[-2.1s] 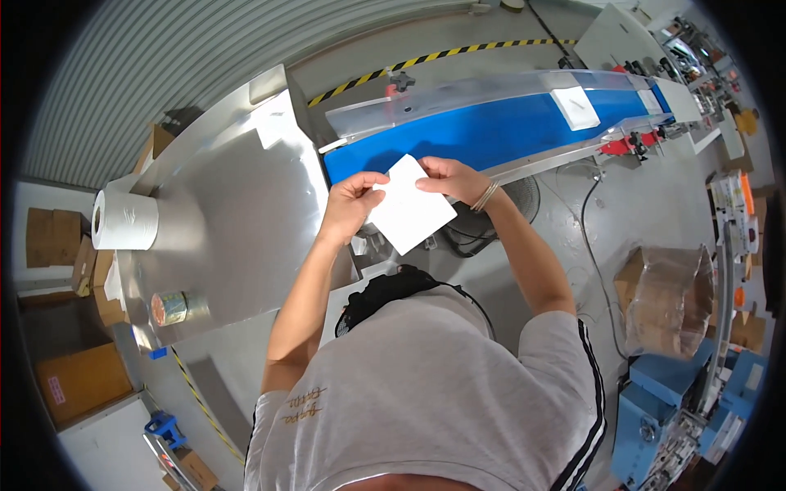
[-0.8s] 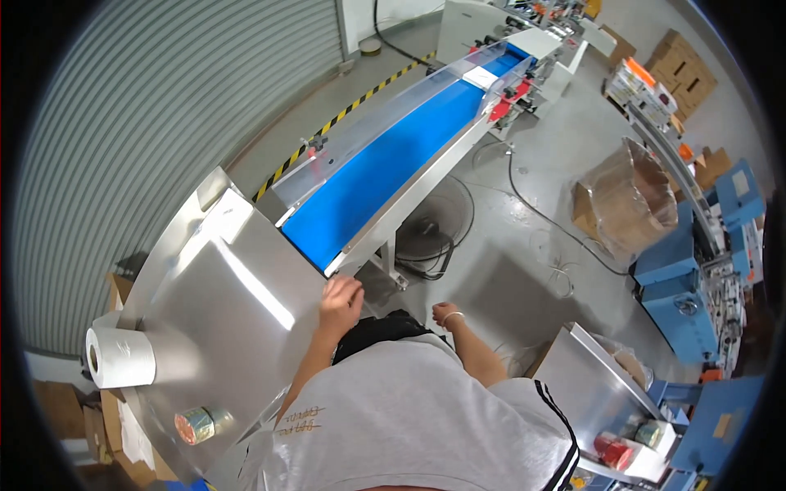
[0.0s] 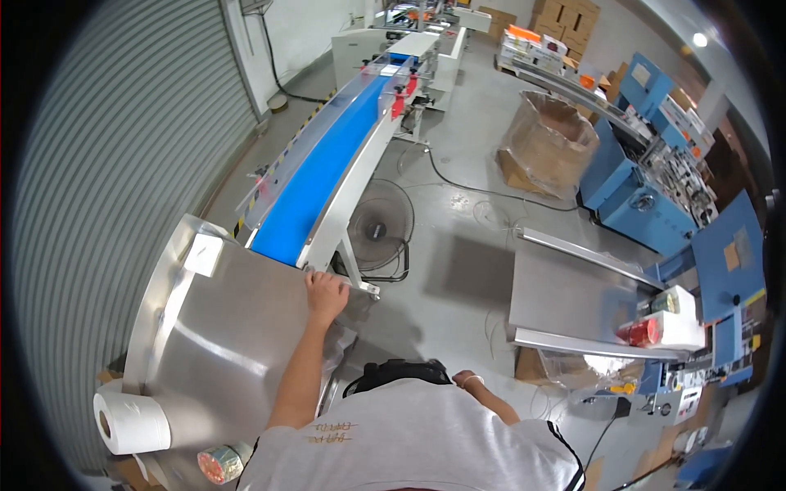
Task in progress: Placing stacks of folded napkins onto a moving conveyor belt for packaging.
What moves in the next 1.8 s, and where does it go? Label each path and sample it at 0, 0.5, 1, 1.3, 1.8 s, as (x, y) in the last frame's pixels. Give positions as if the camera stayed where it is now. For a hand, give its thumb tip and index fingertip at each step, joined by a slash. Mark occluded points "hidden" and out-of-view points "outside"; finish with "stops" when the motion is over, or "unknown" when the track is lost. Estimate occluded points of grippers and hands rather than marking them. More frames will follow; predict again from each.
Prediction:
left hand: (347, 285)/(342, 283) (362, 290)/(354, 279) (546, 308)/(552, 295) (560, 319)/(565, 304) (570, 329)/(571, 323)
right hand: (452, 380)/(454, 383) (474, 402)/(472, 403) (516, 436)/(517, 439) (512, 438)/(512, 440) (511, 420)/(510, 421)

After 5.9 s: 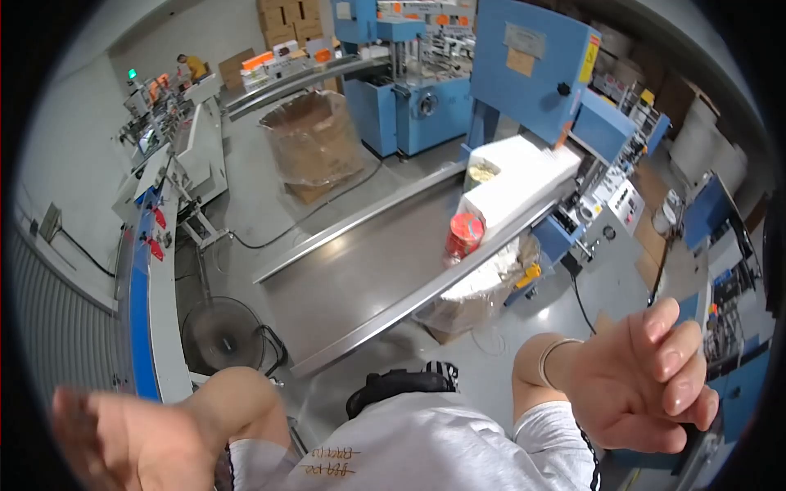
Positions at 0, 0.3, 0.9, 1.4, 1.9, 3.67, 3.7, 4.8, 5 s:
red cylindrical can: (463, 237) (463, 237) (463, 237) (463, 237) (474, 215) (397, 217) stops
long row of white folded napkins: (516, 194) (516, 194) (516, 194) (516, 194) (516, 194) (549, 146) (550, 147) (542, 159) (538, 166)
right hand: (665, 453)/(693, 426) (532, 329)/(550, 330) (526, 215)/(523, 204) (511, 205)/(509, 192) (470, 244)/(465, 231) (425, 198)/(433, 195) (425, 197)/(431, 195) (518, 195)/(516, 189) (546, 194)/(546, 188)

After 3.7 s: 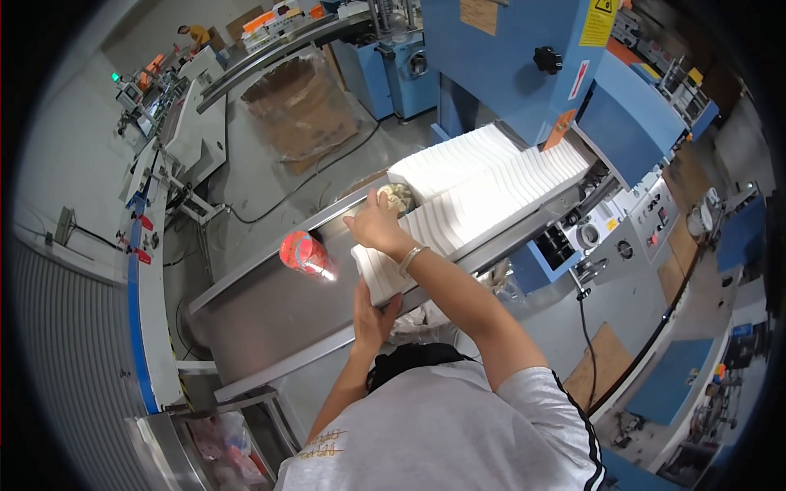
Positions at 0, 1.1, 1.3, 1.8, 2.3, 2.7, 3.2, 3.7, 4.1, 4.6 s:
long row of white folded napkins: (461, 221) (456, 229) (456, 231) (458, 226) (455, 225) (455, 225) (453, 228) (449, 236) (441, 233) (315, 303)
left hand: (398, 298)/(370, 272) (394, 297)/(359, 272) (386, 299)/(356, 273) (367, 295)/(350, 274) (370, 295)/(351, 273) (371, 296)/(351, 274) (371, 293)/(354, 273) (352, 276)/(365, 265) (379, 275)/(363, 258) (266, 347)/(256, 330)
right hand: (349, 222)/(367, 212) (460, 238)/(462, 227) (521, 228)/(525, 216) (541, 213)/(552, 189) (543, 213)/(546, 191) (543, 205)/(543, 191) (538, 201)/(542, 188) (520, 199)/(534, 202) (498, 211)/(524, 194) (374, 276)/(393, 248)

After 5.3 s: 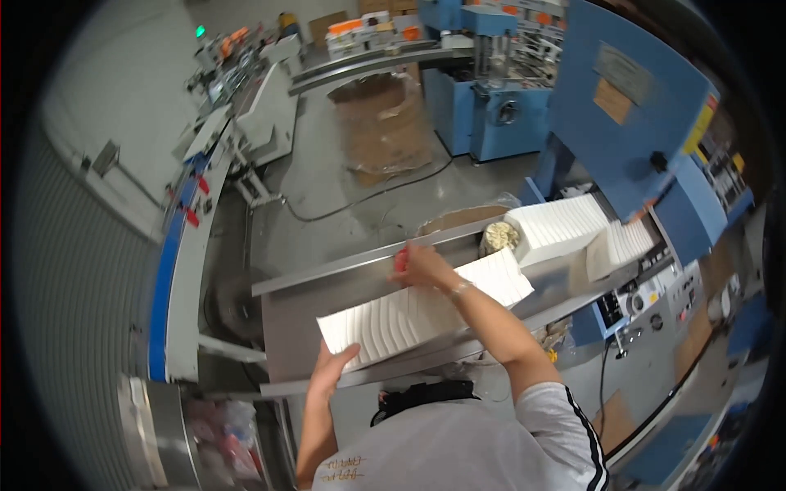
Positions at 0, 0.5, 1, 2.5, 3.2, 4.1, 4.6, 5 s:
red cylindrical can: (404, 261) (554, 239) (568, 270) (525, 285) hidden hidden hidden hidden
long row of white folded napkins: (424, 313) (419, 304) (424, 308) (349, 326) (196, 353) (178, 459) (177, 450) (172, 448)
left hand: (356, 346)/(337, 327) (338, 343)/(324, 322) (336, 343)/(324, 327) (302, 346)/(303, 326) (190, 397)/(179, 379) (178, 481)/(198, 490) (177, 420)/(187, 425) (162, 398)/(168, 390)
right hand: (400, 276)/(412, 246) (532, 253)/(564, 218) (559, 255)/(571, 241) (413, 321)/(423, 301) (221, 327)/(231, 293) (144, 434)/(148, 432) (165, 478)/(161, 477) outside

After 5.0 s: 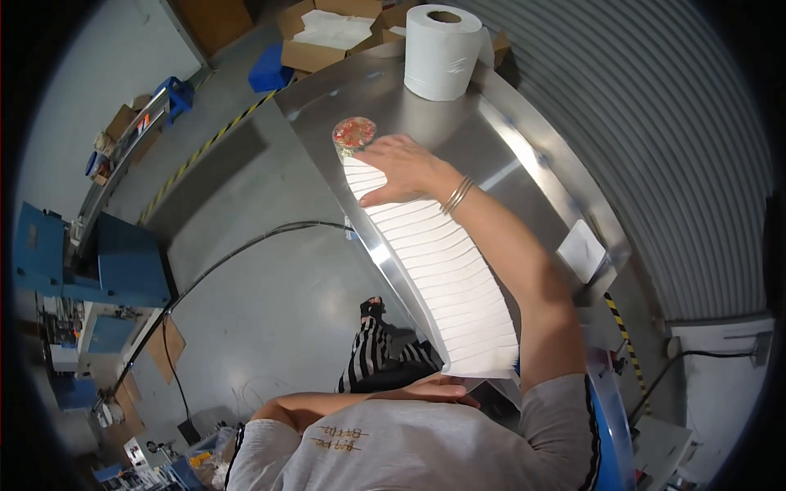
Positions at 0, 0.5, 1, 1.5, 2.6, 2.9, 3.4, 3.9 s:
long row of white folded napkins: (440, 268) (437, 240) stops
white folded napkin stack: hidden hidden hidden (601, 397) (637, 459) stops
white folded napkin stack: hidden hidden hidden hidden (523, 354) (563, 384) (597, 435) (597, 435)
white folded napkin stack: hidden hidden hidden hidden hidden hidden (545, 361) outside
left hand: (465, 390)/(482, 377) (471, 356)/(489, 357) (496, 348)/(516, 322) (490, 339)/(509, 331) (476, 318)/(494, 299) (476, 315)/(494, 306) (470, 309)/(491, 295) (472, 315)/(490, 309)
right hand: (368, 204)/(365, 160) (529, 326)/(538, 290) (508, 335)/(525, 308) (507, 343)/(522, 320) (534, 339)/(533, 338) (571, 373)/(586, 376) (540, 344)/(539, 342) (502, 329)/(523, 303)

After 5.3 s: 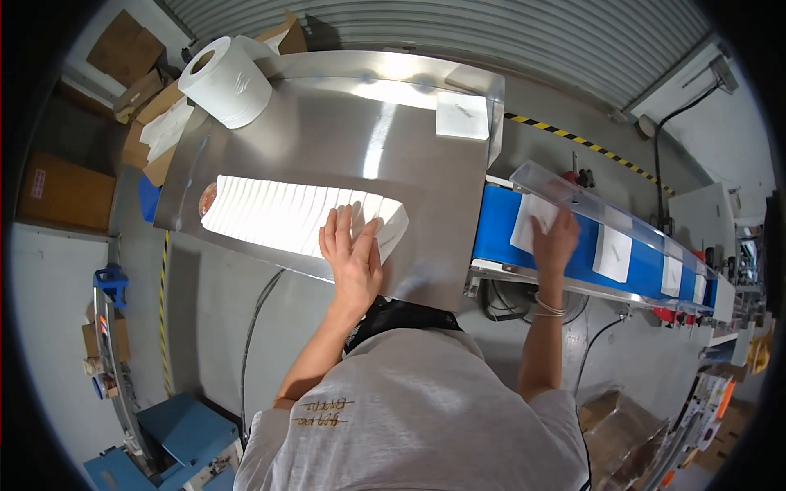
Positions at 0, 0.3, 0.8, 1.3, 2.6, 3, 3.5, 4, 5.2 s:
white folded napkin stack: hidden (430, 235) (536, 227) (688, 290) (688, 290) (688, 290) (688, 290) hidden hidden
white folded napkin stack: hidden hidden hidden (405, 250) (640, 278) (640, 278) (640, 278) (640, 278) hidden
white folded napkin stack: hidden hidden hidden hidden (529, 228) (586, 252) stops
white folded napkin stack: hidden hidden hidden hidden hidden (375, 221) (525, 231) (576, 243) (576, 243)
white folded napkin stack: hidden hidden hidden hidden hidden hidden hidden (390, 227) (626, 264)
left hand: (370, 243)/(377, 223) (382, 248)/(381, 221) (356, 242)/(362, 220) (361, 240)/(354, 213) (342, 237)/(348, 217) (351, 237)/(350, 214) (330, 237)/(337, 218) (327, 233)/(321, 206) (309, 230)/(315, 213)
right hand: (526, 220)/(548, 202) (416, 237)/(410, 208) (541, 214)/(562, 209) (418, 227)/(417, 212) (548, 218)/(564, 218) (391, 225)/(384, 197) (530, 220)/(551, 209) (416, 220)/(416, 208) (534, 218)/(556, 214)

